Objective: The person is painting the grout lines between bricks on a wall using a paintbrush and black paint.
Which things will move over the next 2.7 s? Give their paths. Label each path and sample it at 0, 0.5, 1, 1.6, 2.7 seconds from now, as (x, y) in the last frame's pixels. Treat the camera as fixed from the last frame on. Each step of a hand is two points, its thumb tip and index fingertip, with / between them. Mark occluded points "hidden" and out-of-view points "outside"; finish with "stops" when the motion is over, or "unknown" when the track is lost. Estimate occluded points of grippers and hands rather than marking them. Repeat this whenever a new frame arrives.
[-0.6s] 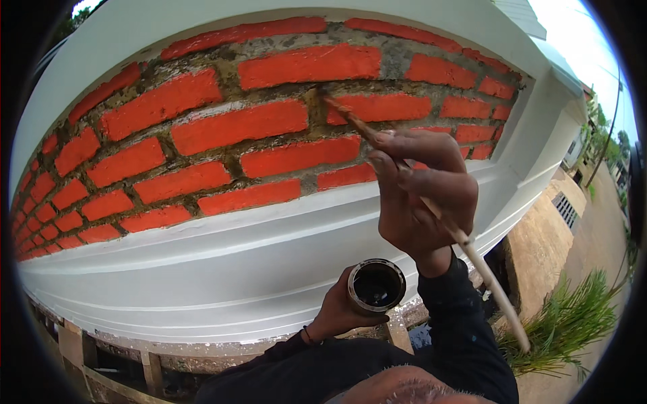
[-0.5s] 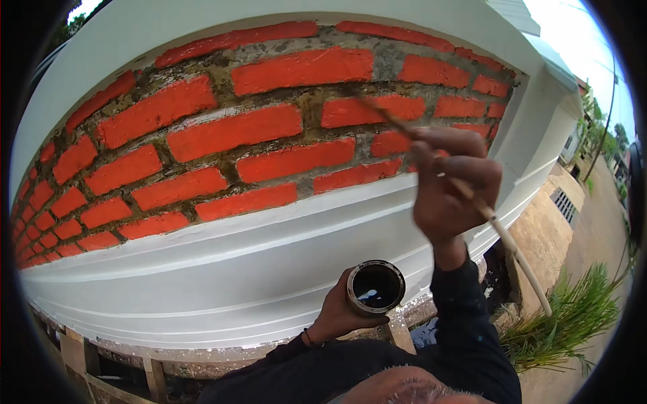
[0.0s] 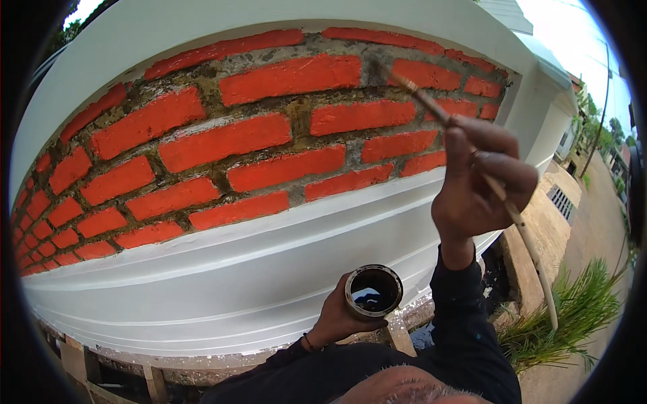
long wooden-handled paintbrush: (491, 182) (482, 191) (502, 169) (506, 192) (505, 186)
right hand: (452, 131)/(485, 153) (425, 140)/(450, 150) (445, 115)/(471, 124) (421, 122)/(446, 131) (428, 101)/(448, 118)

